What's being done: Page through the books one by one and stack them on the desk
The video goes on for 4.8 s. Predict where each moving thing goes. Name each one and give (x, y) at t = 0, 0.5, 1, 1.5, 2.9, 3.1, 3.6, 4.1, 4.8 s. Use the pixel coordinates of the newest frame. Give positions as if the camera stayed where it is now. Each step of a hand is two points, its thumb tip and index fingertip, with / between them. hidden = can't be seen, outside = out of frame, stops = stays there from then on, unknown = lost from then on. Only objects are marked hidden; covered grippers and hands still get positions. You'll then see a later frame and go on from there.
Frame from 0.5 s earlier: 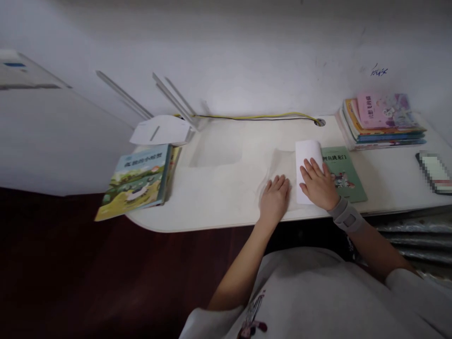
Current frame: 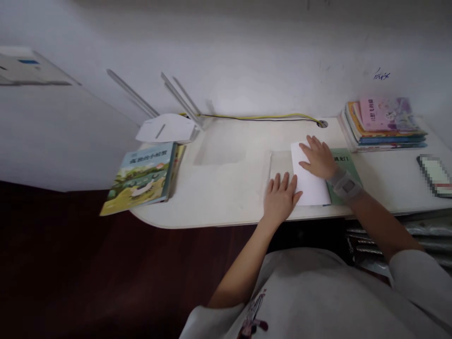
green picture book with wave illustration: (328, 175) (331, 179) (330, 181) (327, 179) (325, 183) (326, 182) (322, 184) stops
clear plastic book cover: (280, 174) (282, 176) (283, 179) (279, 187) (279, 187) (279, 187) (279, 187) (279, 187) (275, 191)
left hand: (300, 193)/(295, 177) (302, 192)/(291, 174) (306, 197)/(295, 174) (320, 212)/(325, 197) (315, 213)/(320, 203) (316, 215)/(321, 203) (319, 214)/(327, 202) (318, 214)/(323, 202) (266, 196)/(266, 201)
right hand: (300, 165)/(299, 149) (301, 163)/(303, 155) (300, 161)/(299, 153) (307, 160)/(305, 145) (303, 167)/(298, 156) (302, 169)/(298, 160) (304, 165)/(300, 149) (304, 170)/(300, 157) (305, 221)/(309, 184)

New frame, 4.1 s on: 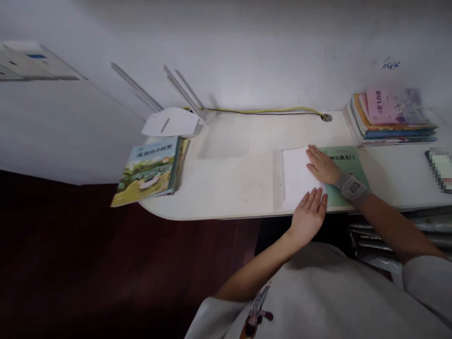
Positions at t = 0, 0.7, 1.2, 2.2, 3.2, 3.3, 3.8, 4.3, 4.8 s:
green picture book with wave illustration: (326, 178) (325, 179) (324, 179) (317, 179) (318, 170) stops
clear plastic book cover: (280, 180) (278, 183) (317, 170) (322, 172) (321, 165) (319, 165) (319, 170) stops
left hand: (321, 208)/(326, 196) (269, 189)/(269, 194) (311, 161)/(306, 139) (300, 153)/(293, 155) (313, 163)/(303, 148) (323, 172)/(308, 156) (323, 176)/(312, 158) (312, 169)/(306, 155) (316, 172)/(315, 155)
right hand: (307, 164)/(303, 151) (308, 215)/(313, 178) (308, 204)/(307, 179) (342, 161)/(342, 144) (328, 151)/(324, 144) (329, 150)/(324, 143) (326, 148)/(324, 138) (317, 167)/(319, 154) (308, 165)/(305, 154)

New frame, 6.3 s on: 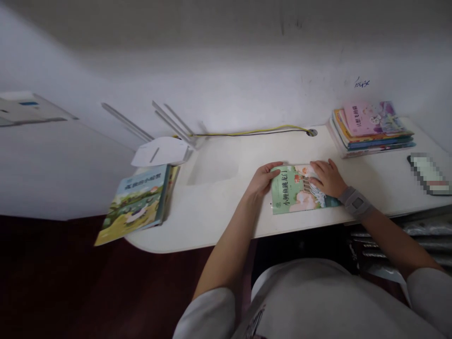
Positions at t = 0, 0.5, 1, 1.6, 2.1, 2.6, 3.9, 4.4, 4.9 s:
green picture book with wave illustration: (305, 187) (304, 189) (305, 189) (303, 188) (304, 189) (304, 188) (367, 136) (369, 119) (358, 128)
clear plastic book cover: (305, 187) (304, 189) (305, 189) (303, 188) (304, 189) (304, 188) (367, 136) (369, 119) (358, 128)
left hand: (282, 171)/(283, 165) (281, 174)/(279, 175) (282, 172)/(277, 172) (299, 179)/(299, 169) (288, 171)/(282, 170) (285, 167)/(279, 170) (341, 114)/(340, 119) (345, 104)/(341, 112) unknown
right hand: (310, 178)/(309, 164) (327, 169)/(325, 172) (322, 163)/(326, 171) (302, 178)/(298, 170) (311, 178)/(313, 164) (312, 178)/(313, 165) (395, 110)/(391, 125) unknown

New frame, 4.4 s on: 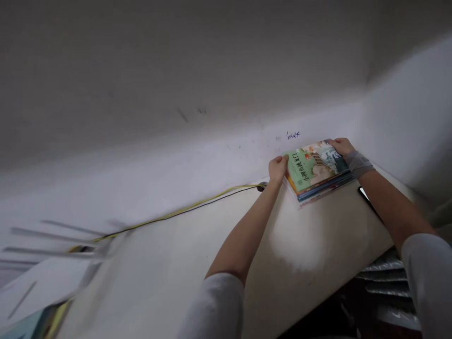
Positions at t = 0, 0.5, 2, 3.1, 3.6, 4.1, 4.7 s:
green picture book with wave illustration: (315, 165) (312, 166) (317, 162) (312, 162) (310, 164) (313, 175) (308, 180)
clear plastic book cover: (133, 277) (133, 277) (133, 277) (133, 277) (133, 277) (133, 277) (132, 298)

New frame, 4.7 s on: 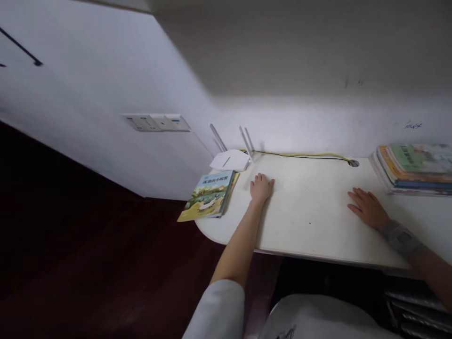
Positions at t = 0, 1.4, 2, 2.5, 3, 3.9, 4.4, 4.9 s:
blue picture book with pond illustration: (208, 195) (208, 195) (212, 178) (310, 200) (314, 207) (321, 204) (330, 207) (326, 211)
clear plastic book cover: (263, 184) (353, 212) (353, 212) (353, 212) (353, 212) (353, 212) (380, 205) (378, 207)
left hand: (272, 180)/(267, 176) (241, 195)/(237, 186) (212, 194)/(214, 195) (293, 201)/(293, 197) (297, 208)/(297, 203) (328, 221)/(311, 195) (360, 231)/(369, 222) (361, 232)/(368, 223)
right hand: (350, 205)/(347, 194) (340, 247)/(334, 225) (326, 256)/(321, 230) (346, 240)/(345, 218) (352, 240)/(350, 222) (332, 245)/(328, 224) (370, 229)/(372, 215) (376, 225)/(370, 215)

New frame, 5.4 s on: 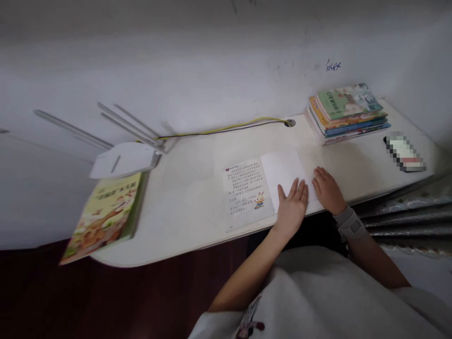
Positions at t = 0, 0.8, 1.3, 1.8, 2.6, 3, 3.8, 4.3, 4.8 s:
blue picture book with pond illustration: (266, 190) (274, 184) (273, 184) (281, 182) (279, 184) (283, 183) (285, 182) (284, 176) (297, 177)
clear plastic book cover: (311, 169) (314, 170) (229, 190) (231, 187) (233, 183) (235, 182) (230, 197) (268, 162) (243, 193)
left hand: (302, 199)/(310, 187) (309, 201)/(315, 181) (237, 190)/(223, 179) unknown
right hand: (313, 181)/(311, 170) (314, 183)/(310, 172) (294, 205)/(291, 185) (250, 224)/(243, 202) (292, 198)/(294, 178) (291, 212)/(290, 184) (295, 207)/(292, 185) (326, 160)/(299, 157) (312, 182)/(316, 163)

